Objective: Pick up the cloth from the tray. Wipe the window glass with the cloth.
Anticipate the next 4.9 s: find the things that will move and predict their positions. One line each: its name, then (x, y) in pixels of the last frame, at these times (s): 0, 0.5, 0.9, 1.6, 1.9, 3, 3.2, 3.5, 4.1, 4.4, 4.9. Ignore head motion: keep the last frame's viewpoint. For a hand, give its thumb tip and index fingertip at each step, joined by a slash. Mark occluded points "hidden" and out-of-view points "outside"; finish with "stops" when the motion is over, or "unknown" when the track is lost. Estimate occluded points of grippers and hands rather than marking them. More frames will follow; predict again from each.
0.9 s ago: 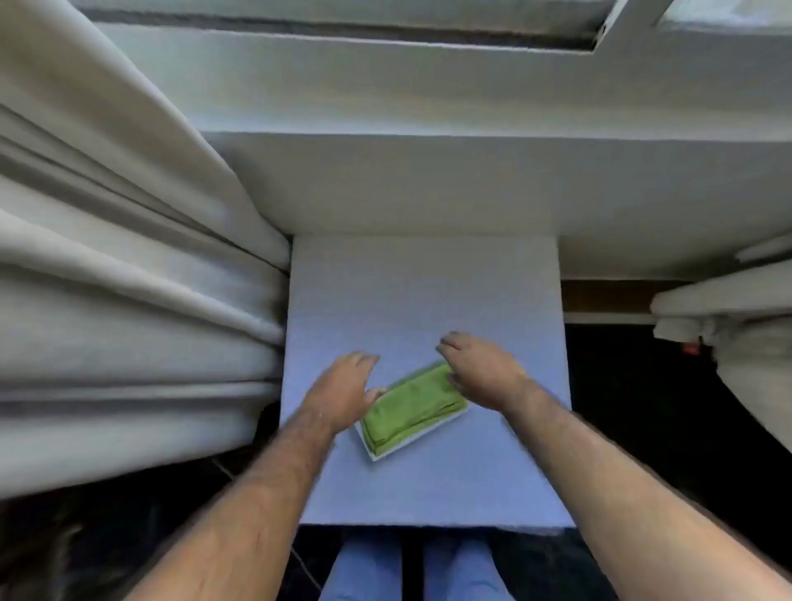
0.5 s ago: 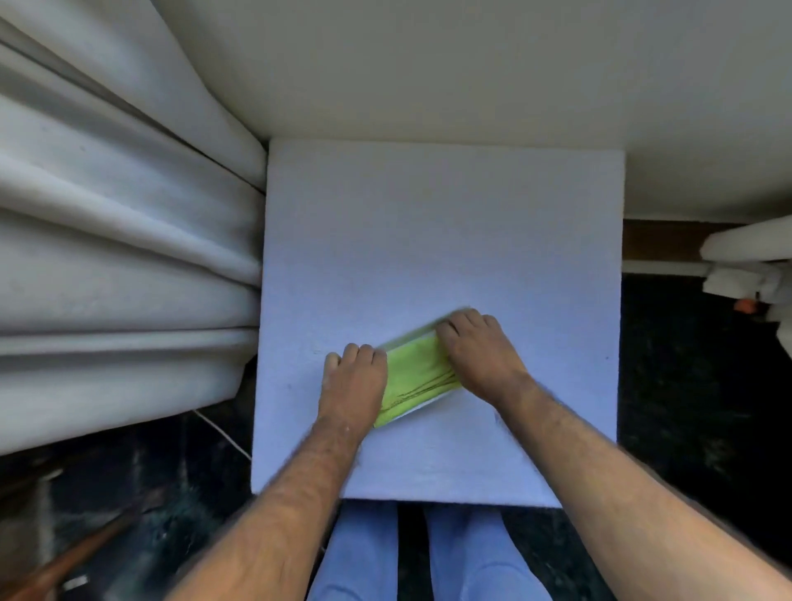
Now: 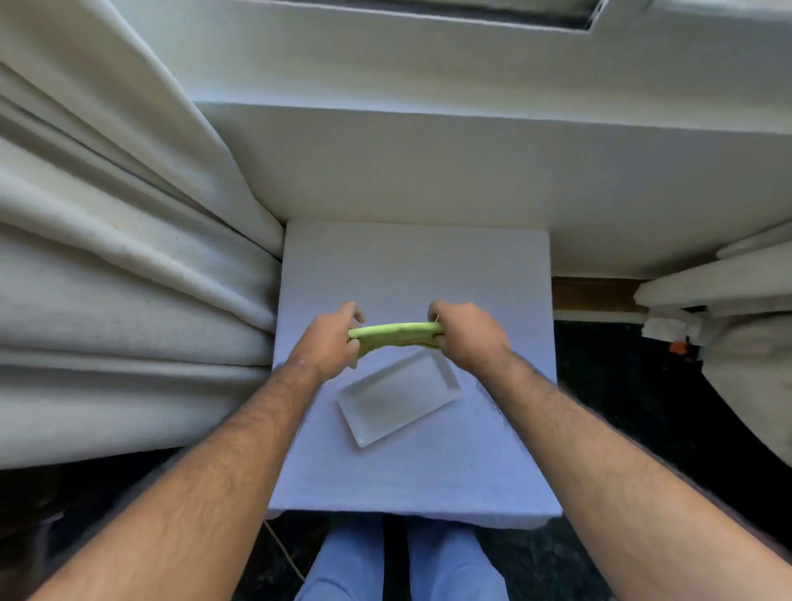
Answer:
folded green cloth: (396, 335) outside hidden hidden hidden hidden hidden hidden hidden hidden hidden
left hand: (346, 342)/(357, 329) outside unknown
right hand: (446, 332)/(437, 323) outside unknown

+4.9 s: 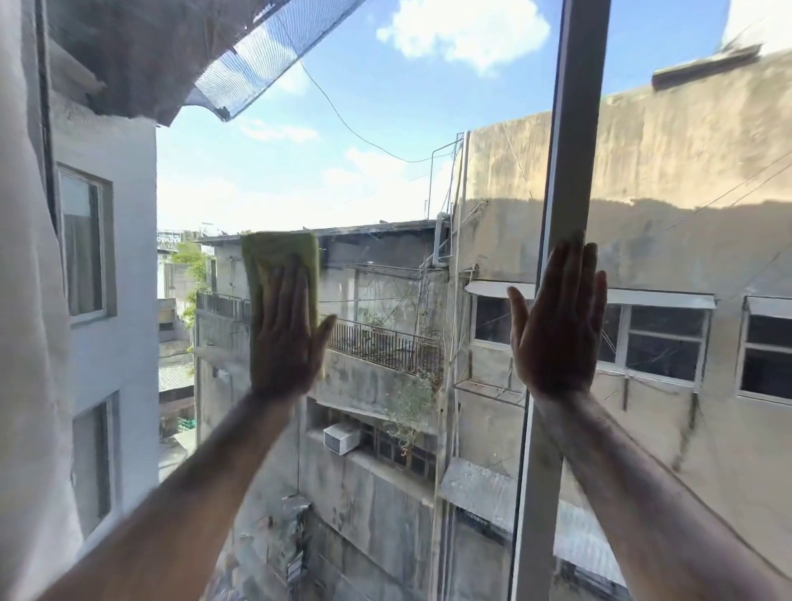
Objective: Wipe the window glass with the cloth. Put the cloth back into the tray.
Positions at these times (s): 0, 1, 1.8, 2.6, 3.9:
folded green cloth: (281, 297) (370, 208) (413, 304) (399, 314) outside
left hand: (330, 312)/(300, 268) (428, 226)/(388, 178) (385, 249)/(399, 217) (339, 288)/(327, 289) outside
right hand: (520, 284)/(577, 244) (516, 285)/(576, 243) (522, 285)/(576, 244) (445, 335)/(456, 318) outside

